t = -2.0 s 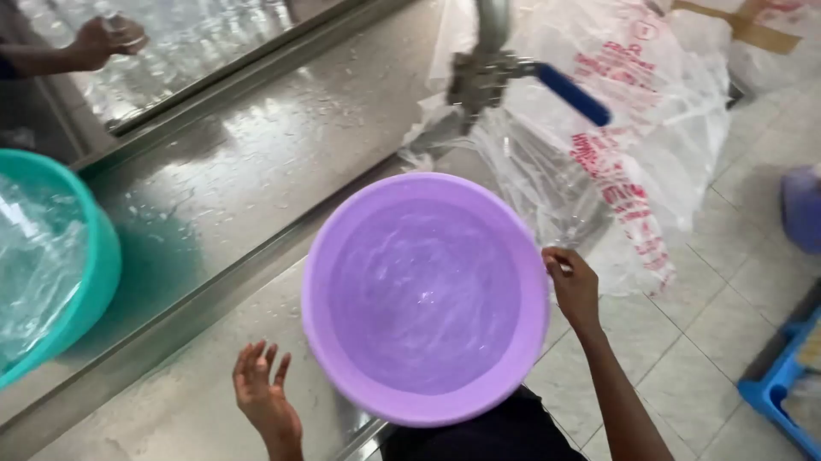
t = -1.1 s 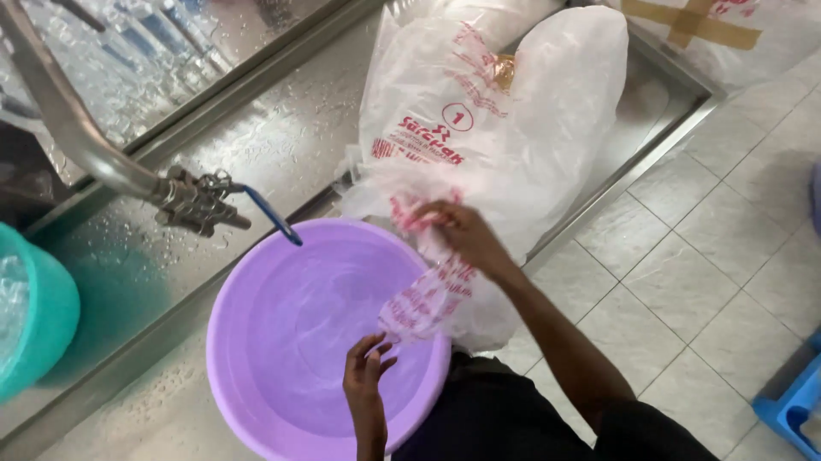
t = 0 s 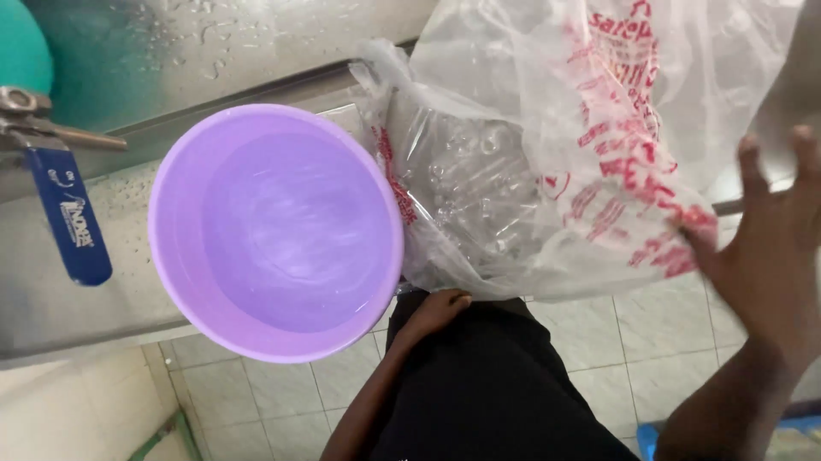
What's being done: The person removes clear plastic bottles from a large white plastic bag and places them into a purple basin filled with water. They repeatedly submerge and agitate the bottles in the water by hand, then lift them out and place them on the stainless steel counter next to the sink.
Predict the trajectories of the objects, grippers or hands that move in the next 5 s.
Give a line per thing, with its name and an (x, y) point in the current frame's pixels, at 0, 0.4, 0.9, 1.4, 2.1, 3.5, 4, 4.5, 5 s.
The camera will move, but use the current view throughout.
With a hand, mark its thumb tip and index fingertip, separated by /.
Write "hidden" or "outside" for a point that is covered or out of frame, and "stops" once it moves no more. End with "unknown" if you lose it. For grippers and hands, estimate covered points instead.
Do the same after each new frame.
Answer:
white plastic bag with red print: (564, 141) (561, 143) (546, 153) (555, 141) stops
bunch of clear plastic bottles: hidden hidden (506, 204) (514, 214) (407, 259) (247, 245) stops
left hand: (470, 298)/(472, 299) (454, 191)/(456, 178) (491, 167)/(476, 144) (494, 178)/(493, 182) (397, 285)/(379, 220) (270, 283)/(257, 270) (451, 254)/(451, 241) (461, 134)/(422, 133) (469, 208)/(456, 199)
right hand: (676, 221)/(745, 137) (523, 225)/(524, 218) (571, 182)/(563, 209) (567, 169)/(587, 173) (432, 257)/(441, 221) (480, 218)/(477, 204) (513, 191)/(553, 175) (485, 189)/(490, 158) (489, 198)/(475, 182)

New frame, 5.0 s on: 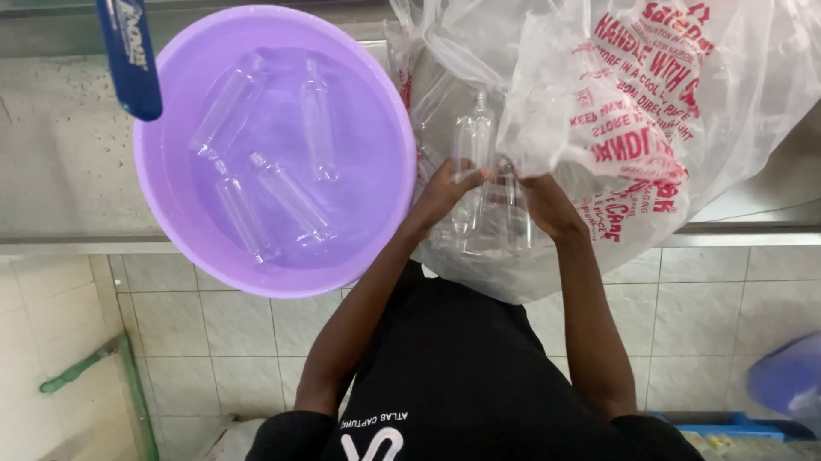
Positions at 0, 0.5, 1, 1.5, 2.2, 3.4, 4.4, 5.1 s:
white plastic bag with red print: (590, 128) (590, 128) (590, 128) (590, 128) (590, 128) (590, 128) (574, 122) (643, 128)
bunch of clear plastic bottles: (488, 179) (372, 246) (341, 219) (313, 193) (313, 193) (313, 193) hidden hidden
bunch of clear plastic bottles: hidden hidden hidden hidden (460, 168) (477, 198) (290, 212) (290, 212)
left hand: (487, 180)/(472, 170) (350, 262)/(369, 214) (315, 228)/(252, 216) (402, 229)/(400, 209) (424, 106)/(377, 99) (430, 166)/(425, 144) (494, 232)/(492, 189) (539, 90)/(501, 91)
right hand: (512, 173)/(499, 154) (414, 255)/(386, 195) (418, 110)/(435, 89) (460, 140)/(453, 121) (481, 127)/(498, 134) (559, 191)/(491, 170) (724, 92)/(762, 75) (811, 151)/outside

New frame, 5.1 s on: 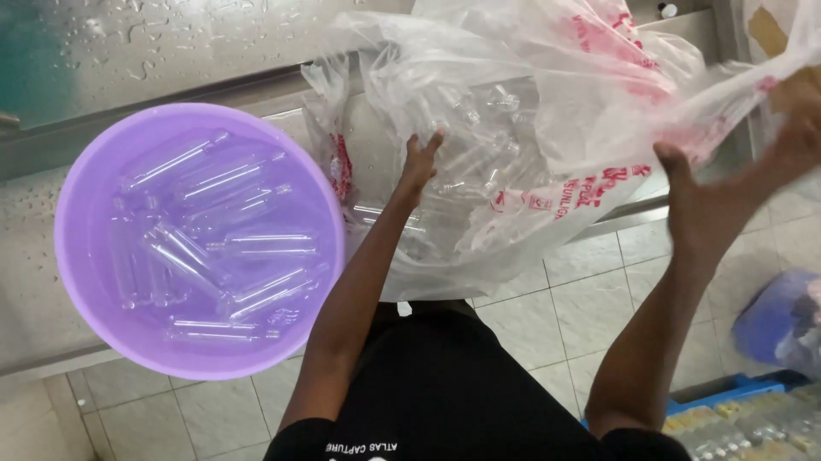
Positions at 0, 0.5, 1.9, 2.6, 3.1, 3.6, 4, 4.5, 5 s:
white plastic bag with red print: (526, 147) (516, 142) (412, 174) stops
bunch of clear plastic bottles: (468, 147) (468, 147) (300, 231) (208, 247) (199, 242) (211, 252) hidden hidden hidden
clear plastic bottle: hidden hidden hidden hidden hidden (175, 325) (115, 332) (178, 355) hidden
clear plastic bottle: hidden hidden hidden hidden hidden (258, 250) (267, 255) (296, 261) (256, 286)
left hand: (439, 129)/(414, 134) (432, 101)/(407, 128) (303, 290)/(294, 227) (109, 342)/(139, 287) (137, 307)/(147, 272) (152, 303)/(109, 297) (113, 341)/(36, 387) (194, 374)/(145, 384) (223, 331)/(182, 310)
right hand: (658, 142)/(812, 122) (461, 122)/(480, 86) (323, 299)/(345, 216) (316, 251)/(300, 204) (320, 277)/(318, 211) (324, 270)/(329, 238) (299, 279)/(295, 232) (332, 254)/(328, 236) (236, 261)/(245, 241)

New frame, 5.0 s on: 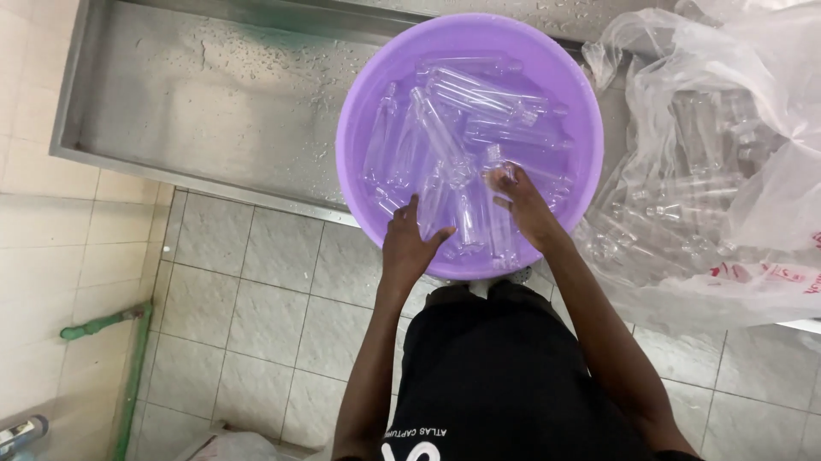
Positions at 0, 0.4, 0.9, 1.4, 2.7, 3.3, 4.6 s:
bunch of clear plastic bottles: hidden (469, 217) (477, 220) (492, 215) (442, 171) (445, 148) (457, 151)
left hand: (456, 229)/(414, 196) (453, 207)/(435, 195) (465, 224)/(452, 209) (426, 220)/(413, 202) (427, 171)/(384, 138) (439, 165)/(398, 125) (443, 169)/(424, 129)
right hand: (501, 175)/(497, 165) (508, 166)/(486, 167) (486, 211)/(477, 181) (572, 209)/(548, 167) (440, 192)/(474, 151) (442, 158)/(480, 157) (471, 154)/(486, 160)

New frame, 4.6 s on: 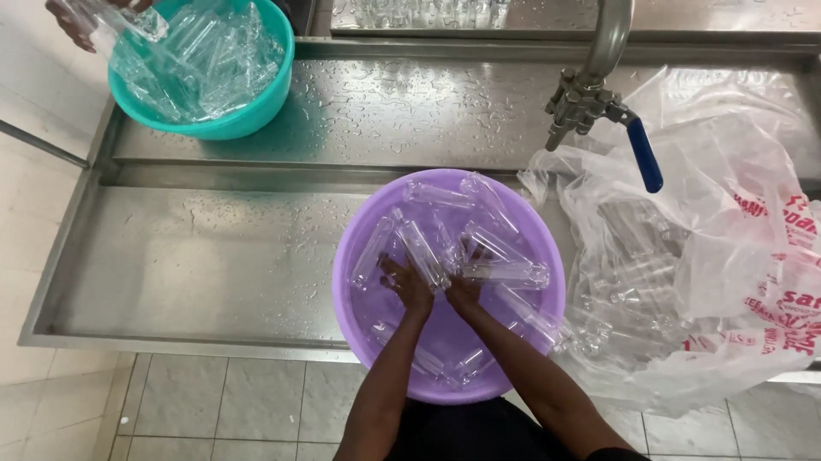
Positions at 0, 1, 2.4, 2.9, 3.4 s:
left hand: (427, 284)/(403, 253) (391, 273)/(382, 280) (437, 268)/(400, 248) (435, 265)/(396, 243) (426, 262)/(396, 243)
right hand: (450, 267)/(463, 270) (437, 258)/(442, 233) (436, 260)/(439, 242) (431, 254)/(448, 239) (429, 251)/(449, 241)

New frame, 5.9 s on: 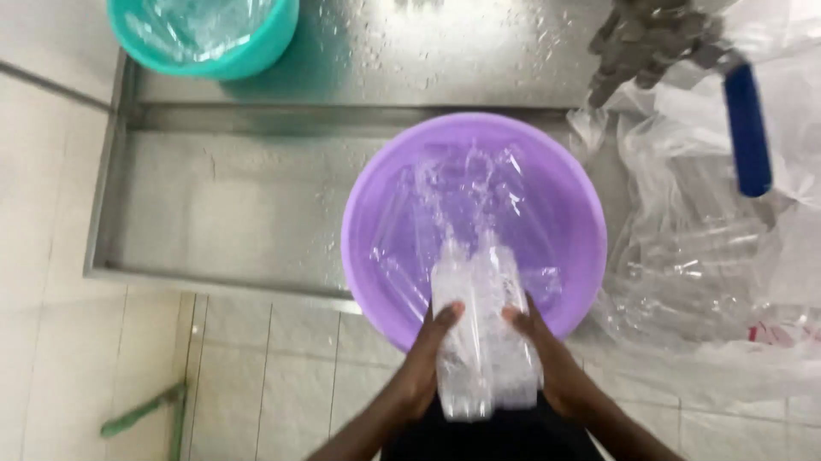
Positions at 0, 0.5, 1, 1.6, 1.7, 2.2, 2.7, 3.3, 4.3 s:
bunch of clear plastic bottles: (481, 327) (507, 337) (517, 351) (483, 312) (495, 336) (476, 337) (472, 312) (398, 287) (304, 155)
left hand: (453, 308)/(453, 297) (448, 246)/(423, 236) (451, 276)/(439, 260) (449, 291)/(436, 287) (456, 323)/(460, 302) (439, 312)/(455, 298) (406, 288)/(438, 261) (307, 241)/(371, 228) (273, 134)/(294, 145)
right hand: (511, 312)/(525, 284) (496, 259)/(491, 236) (503, 326)/(503, 263) (507, 279)/(499, 282) (519, 317)/(487, 312) (500, 312)/(468, 312) (532, 368)/(519, 293) (449, 279)/(408, 260) (303, 135)/(338, 122)

